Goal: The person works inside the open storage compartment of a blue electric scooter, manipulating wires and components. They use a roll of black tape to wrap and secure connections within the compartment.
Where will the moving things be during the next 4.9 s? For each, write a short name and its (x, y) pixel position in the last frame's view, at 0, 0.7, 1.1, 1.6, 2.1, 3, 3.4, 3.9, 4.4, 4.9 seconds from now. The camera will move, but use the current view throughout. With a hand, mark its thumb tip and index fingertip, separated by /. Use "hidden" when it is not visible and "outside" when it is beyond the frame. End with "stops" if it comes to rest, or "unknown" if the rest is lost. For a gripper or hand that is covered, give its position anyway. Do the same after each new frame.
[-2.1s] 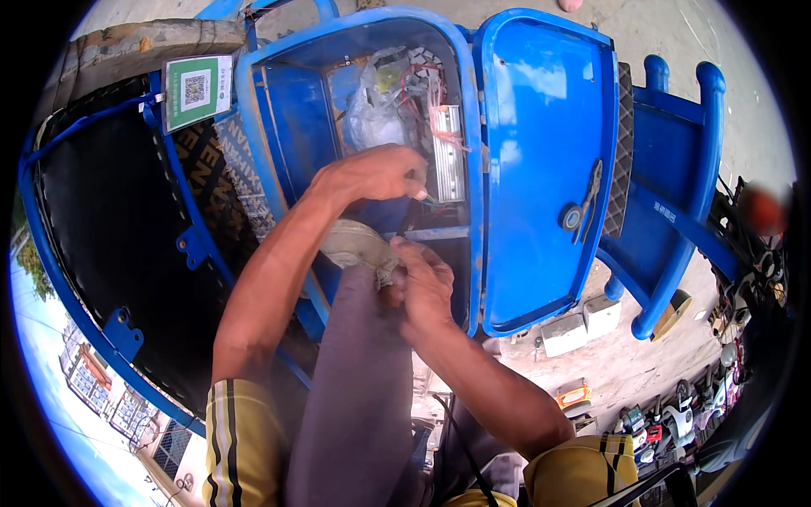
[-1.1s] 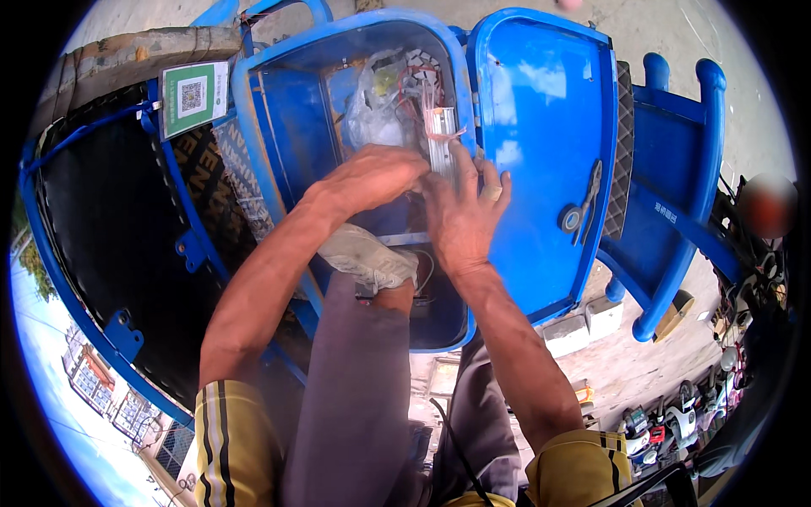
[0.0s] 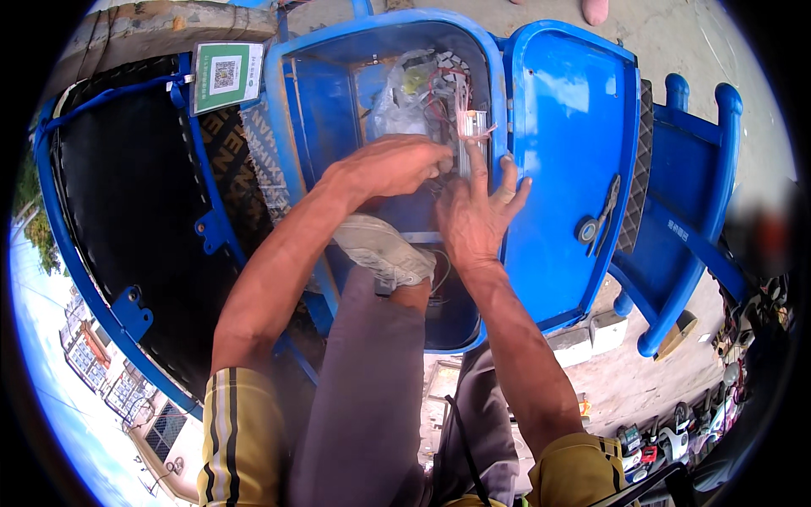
left hand: (429, 178)/(438, 167) (426, 190)/(432, 174) (427, 190)/(437, 171) (426, 186)/(435, 167) (437, 184)/(435, 180) (433, 197)/(432, 186) (420, 212)/(431, 200) (440, 190)/(438, 183) (427, 185)/(433, 181) (428, 182)/(437, 162)

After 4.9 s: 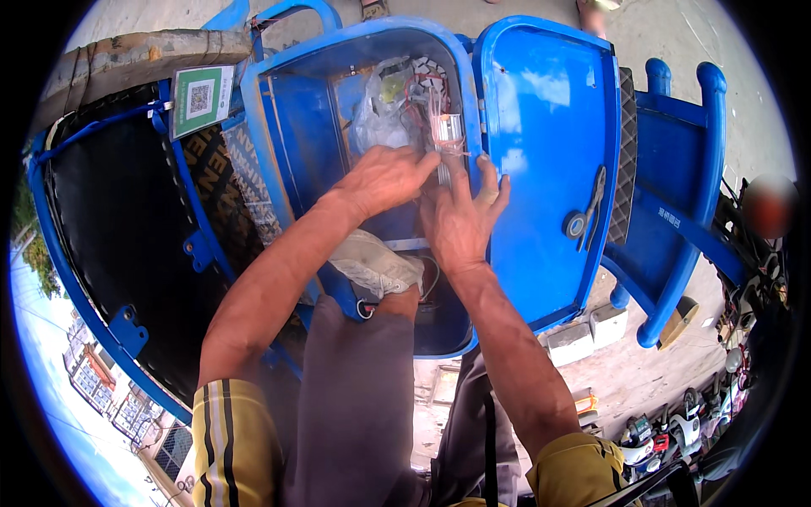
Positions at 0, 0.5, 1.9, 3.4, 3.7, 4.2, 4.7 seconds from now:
left hand: (409, 189)/(417, 168) (419, 194)/(415, 185) (408, 203)/(410, 196) (414, 195)/(413, 180) (408, 185)/(412, 176) (411, 192)/(415, 165) (415, 182)/(426, 162)

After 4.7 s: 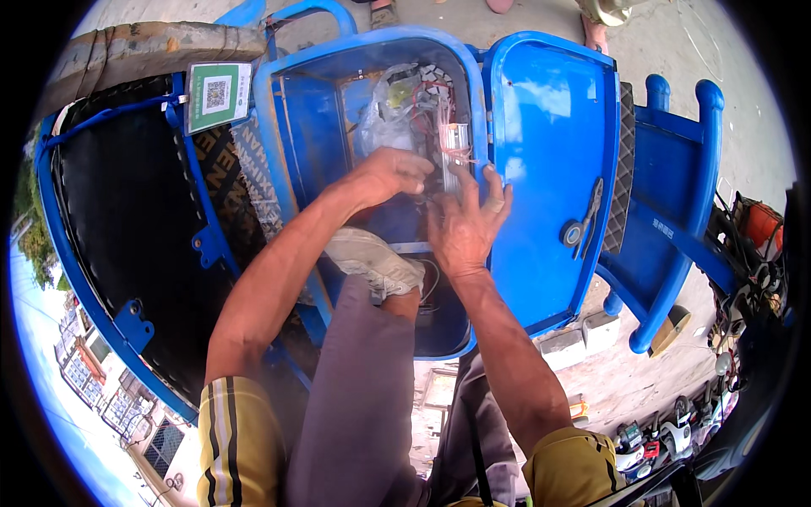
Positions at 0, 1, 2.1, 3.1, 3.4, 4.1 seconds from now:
left hand: (419, 188)/(430, 168) (408, 188)/(416, 177) (416, 197)/(416, 181) (412, 205)/(419, 197) (421, 196)/(423, 184) (417, 195)/(417, 180)

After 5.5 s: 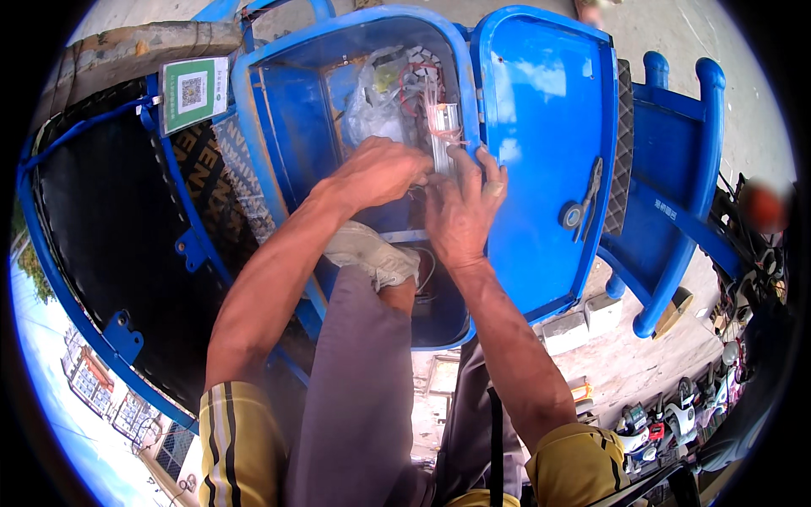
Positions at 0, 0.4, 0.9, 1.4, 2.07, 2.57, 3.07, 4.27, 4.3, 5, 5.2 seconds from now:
roll of black electrical tape: (572, 215) (572, 215) (572, 215) (572, 215) (572, 215) (572, 215) (572, 215) (522, 221) (517, 220) (520, 184) (517, 185)
thin electrical wires: (424, 185) (426, 180) (419, 181) (420, 173) (417, 169) (412, 168) (414, 180) (414, 180) (414, 180) hidden hidden
left hand: (411, 179)/(416, 172) (414, 172)/(421, 165) (416, 169)/(421, 155) (414, 157)/(417, 151) (411, 167)/(420, 160) (413, 159)/(413, 164) (409, 149)/(417, 157) (520, 235)/(524, 188) (519, 237)/(523, 191) (514, 236)/(504, 198) (499, 243)/(488, 199)
right hand: (432, 190)/(434, 183) (434, 190)/(432, 181) (428, 190)/(432, 184) (429, 192)/(432, 187) (429, 172)/(428, 170) (429, 166)/(435, 170) (449, 176)/(444, 166) (527, 246)/(531, 230) (523, 248)/(527, 231) (515, 232)/(523, 208) (506, 234)/(513, 210)

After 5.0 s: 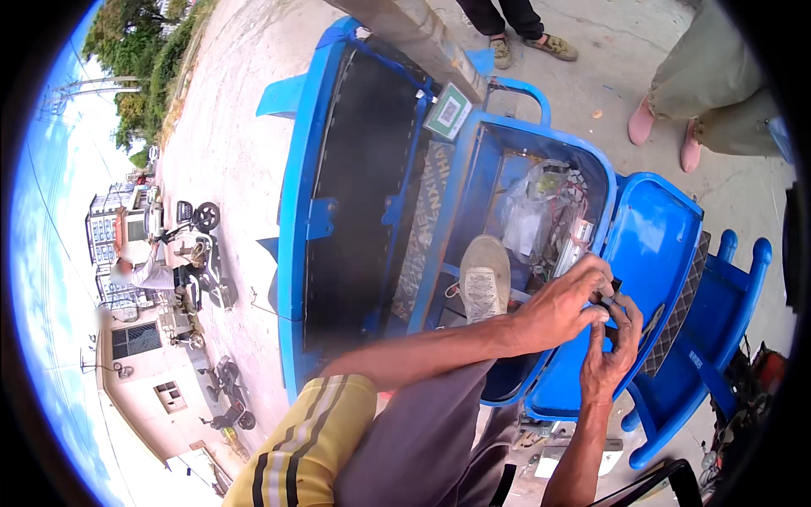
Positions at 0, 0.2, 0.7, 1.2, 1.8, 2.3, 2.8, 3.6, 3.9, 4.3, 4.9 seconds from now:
roll of black electrical tape: (608, 292) (606, 291) (601, 266) (606, 269) (597, 273) (589, 282) (589, 290) (586, 282) (581, 278) (562, 267) (560, 269)
left hand: (598, 314)/(603, 288) (590, 313)/(596, 285) (584, 301)/(579, 278) (577, 278)/(578, 268) (566, 284)/(561, 270) (562, 293)/(563, 268) (559, 293)/(557, 278) (567, 297)/(563, 269) (562, 292)/(557, 266) (551, 288)/(542, 258) (551, 289)/(545, 263)
right hand: (596, 317)/(607, 303) (591, 315)/(601, 302) (591, 298)/(602, 277) (598, 298)/(604, 275) (587, 301)/(590, 283) (578, 308)/(578, 289) (580, 317)/(581, 299) (571, 307)/(580, 286) (565, 301)/(574, 284) (550, 292)/(560, 277) (548, 292)/(559, 279)

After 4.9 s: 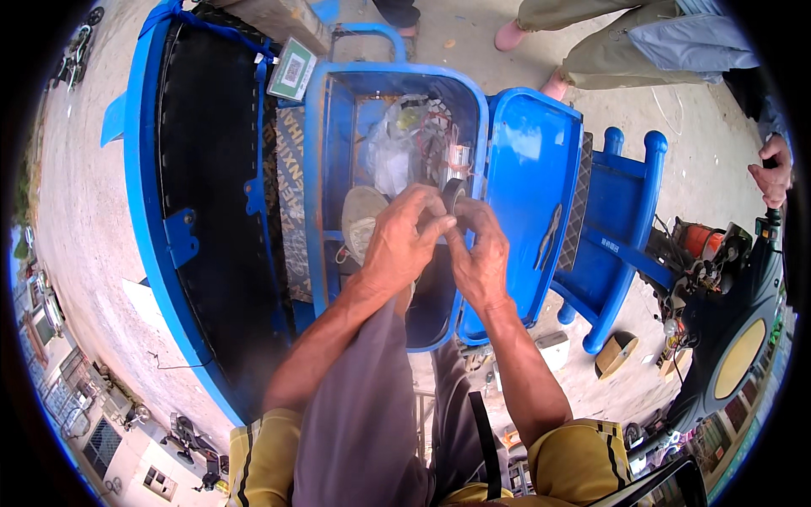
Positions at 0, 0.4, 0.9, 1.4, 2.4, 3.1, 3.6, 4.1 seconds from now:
roll of black electrical tape: (452, 196) (454, 197) (459, 202) (459, 203) (449, 214) (466, 227) (471, 238) (483, 271)
left hand: (450, 219)/(435, 195) (450, 220)/(438, 196) (447, 215)/(441, 200) (435, 219)/(435, 207) (428, 230)/(426, 221) (453, 255)/(441, 225) (451, 253)/(456, 240) (467, 279)/(470, 267)
right hand: (447, 223)/(455, 207) (447, 223)/(455, 207) (452, 228)/(462, 211) (456, 232)/(459, 212) (449, 239)/(456, 223) (464, 241)/(473, 233) (466, 250)/(475, 244) (484, 261)/(477, 264)

